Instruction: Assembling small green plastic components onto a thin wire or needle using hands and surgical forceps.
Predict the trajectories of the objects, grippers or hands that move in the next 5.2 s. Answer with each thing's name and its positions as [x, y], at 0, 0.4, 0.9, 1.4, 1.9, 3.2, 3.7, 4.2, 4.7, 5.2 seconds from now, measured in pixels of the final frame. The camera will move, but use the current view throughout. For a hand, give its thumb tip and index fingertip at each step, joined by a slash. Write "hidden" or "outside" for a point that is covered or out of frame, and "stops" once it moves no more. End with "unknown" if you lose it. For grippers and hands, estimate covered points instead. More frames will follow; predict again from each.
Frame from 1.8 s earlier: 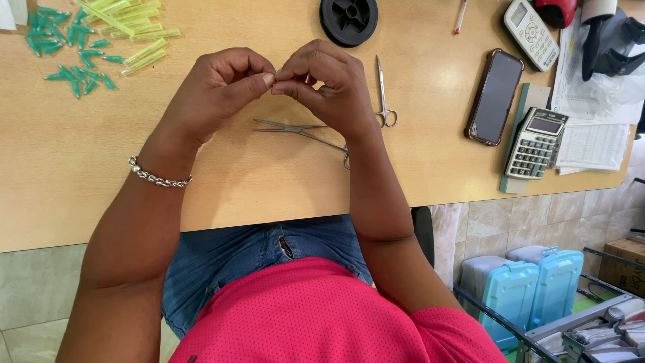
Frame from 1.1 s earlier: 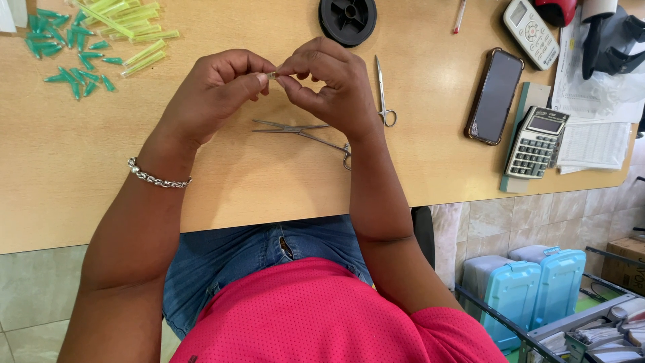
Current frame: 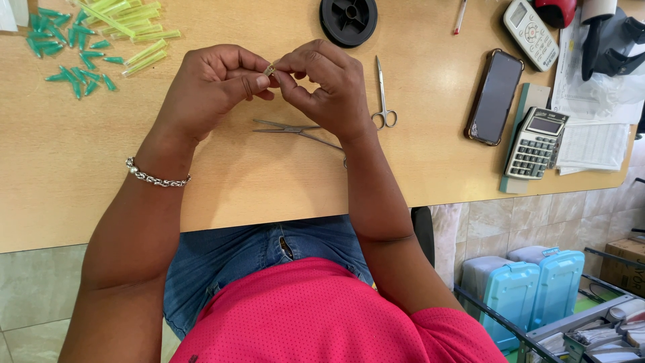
black thread spool: [349, 18] [349, 18] [349, 18] [349, 18] [349, 18] [349, 18] [349, 18] [328, 6] [271, 33] [302, 46]
needle with green hub: hidden hidden hidden outside outside [347, 16] [278, 76] stops
clear plastic needle cap: hidden hidden hidden outside hidden [221, 34] [242, 49] hidden hidden hidden
thin threaded needle: [270, 71] [254, 66] hidden hidden hidden hidden hidden hidden hidden hidden
left hand: [270, 81]/[272, 72] [267, 78]/[267, 66] [123, 8]/[144, 4] outside outside [221, 35]/[225, 33] [234, 55]/[230, 49] [257, 49]/[243, 13] [242, 44]/[244, 4] [271, 67]/[264, 40]
right hand: [278, 67]/[279, 66] [274, 73]/[269, 64] [286, 56]/[282, 46] [308, 34]/[304, 25] [318, 27]/[314, 15] [366, 12]/[347, 30] [299, 64]/[299, 46] [326, 32]/outside [304, 40]/outside [311, 21]/[305, 8]

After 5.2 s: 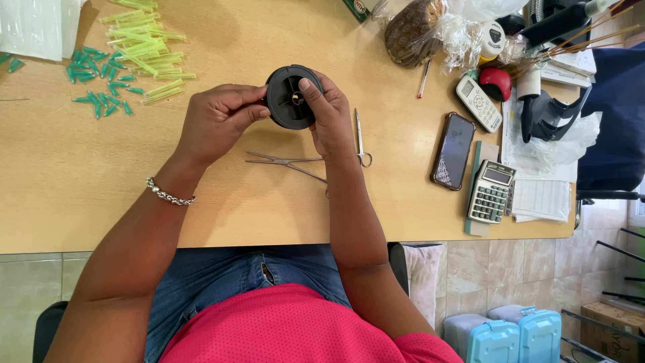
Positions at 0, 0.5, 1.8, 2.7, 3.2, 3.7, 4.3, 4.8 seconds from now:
black thread spool: [294, 97] [299, 88] [384, 63] [364, 65] [329, 72] [339, 69] [339, 75] [335, 79]
left hand: [267, 110]/[264, 89] [247, 91]/[244, 100] unknown
right hand: [302, 80]/[299, 70] [314, 80]/[316, 74] [375, 78]/[377, 77] [351, 81]/[364, 70] [322, 89]/[333, 75] [333, 84]/[347, 76] [333, 82]/[355, 79] [375, 157]/[381, 145]

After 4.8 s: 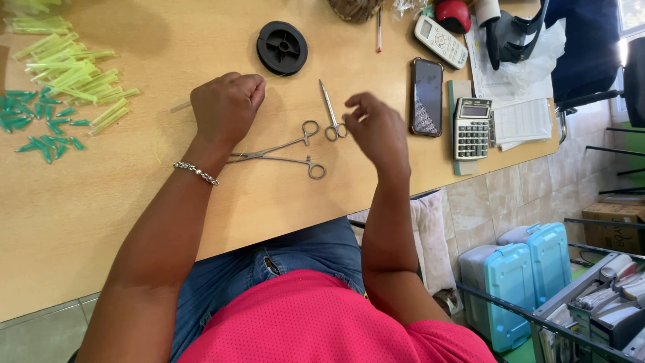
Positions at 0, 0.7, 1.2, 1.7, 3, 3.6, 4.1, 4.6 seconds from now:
small steel scissors: [331, 113] [321, 111] [289, 102] [339, 100] stops
needle with green hub: [230, 113] [230, 113] [230, 113] [230, 113] [216, 69] [162, 72] [174, 72] [179, 74]
left hand: [260, 84]/[258, 88] [260, 83]/[258, 86] [257, 77]/[254, 89] [228, 55]/[234, 58] [213, 71]/[212, 70] [162, 69]/[154, 55] [172, 71]/[166, 56] [178, 72]/[170, 58]
right hand: [344, 120]/[346, 106] [311, 125]/[319, 123] [285, 115]/[288, 123] [338, 113]/[341, 112] outside [218, 92]/[217, 88] [220, 97]/[221, 99] [220, 99]/[222, 103]

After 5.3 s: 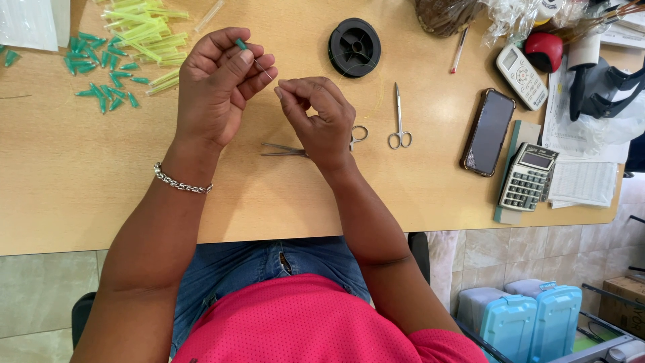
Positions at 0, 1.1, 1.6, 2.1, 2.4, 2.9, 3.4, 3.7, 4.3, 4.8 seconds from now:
needle with green hub: [251, 56] [224, 39] [257, 58] [290, 104] [288, 107] [284, 101] [292, 110] stops
length of thin green thread: [276, 85] [266, 80] hidden hidden hidden hidden hidden hidden hidden [325, 71]
left hand: [251, 54]/[247, 36] [225, 35]/[214, 12] [259, 56]/[247, 29] [294, 103]/[295, 95] [291, 105]/[295, 92] [286, 101]/[290, 87] [295, 109]/[298, 97] stops
right hand: [280, 89]/[282, 86] [280, 90]/[282, 94] [273, 95]/[294, 81] [293, 85]/[290, 82] [354, 58]/[353, 66] [341, 64]/[341, 58] [355, 56]/[354, 64] [368, 50]/[368, 57] [351, 56]/[347, 52] [316, 76]/[313, 67]

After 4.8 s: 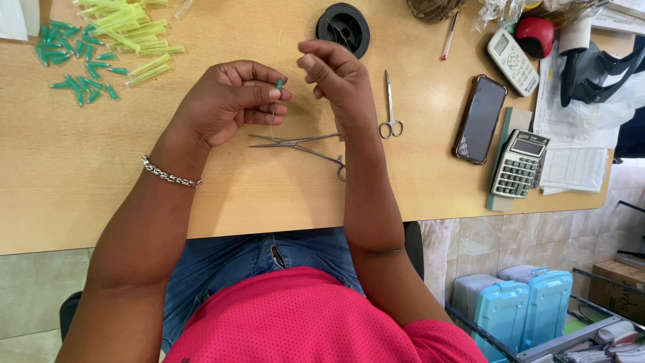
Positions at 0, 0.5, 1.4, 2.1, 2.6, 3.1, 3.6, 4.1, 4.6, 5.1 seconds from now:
needle with green hub: [277, 97] [279, 97] [278, 97] [270, 82] [277, 88] [277, 89] [278, 89] [254, 68] [259, 60] [262, 63]
length of thin green thread: [312, 56] [304, 59] [301, 62] [327, 44] [336, 38] [335, 39] [336, 39] [330, 47] [329, 38] [328, 30]
left hand: [278, 94]/[283, 81] [280, 95]/[284, 82] [280, 96]/[284, 81] [270, 80]/[273, 68] [277, 90]/[284, 78] [278, 92]/[283, 82] [278, 92]/[283, 82] [254, 65]/[254, 52] [259, 64]/[252, 52] [256, 61]/[245, 54]
right hand: [302, 62]/[299, 53] [293, 67]/[291, 69] [291, 68]/[291, 74] [293, 65]/[284, 63] [293, 65]/[288, 67] [287, 73]/[282, 74] [292, 66]/[285, 66] [286, 73]/[271, 68] [274, 78]/[275, 86] [282, 75]/[286, 83]

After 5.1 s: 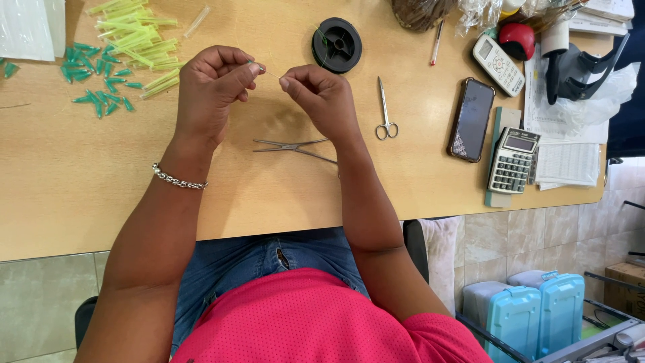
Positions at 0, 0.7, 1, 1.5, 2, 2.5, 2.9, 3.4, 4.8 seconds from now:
long steel surgical forceps: [300, 147] [302, 150] [306, 152] [312, 147] [270, 106] [256, 88] stops
needle with green hub: [264, 71] [259, 61] [260, 58] [263, 54] [244, 41] [243, 39] [246, 40] [245, 41] [241, 48]
left hand: [259, 68]/[249, 63] [240, 59]/[233, 54] [244, 60]/[235, 55] [246, 59]/[236, 56] [227, 47]/[213, 46] [225, 46]/[215, 46] [230, 49]/[229, 40] [229, 48]/[230, 53] [231, 52]/[235, 63]
right hand: [282, 81]/[286, 88] [339, 169]/[321, 145] [350, 180]/[337, 148] [348, 182]/[350, 163] [265, 183]/[276, 163] [252, 153]/[269, 146] [255, 151]/[275, 144] [256, 153]/[277, 144] [289, 159]/[281, 161]

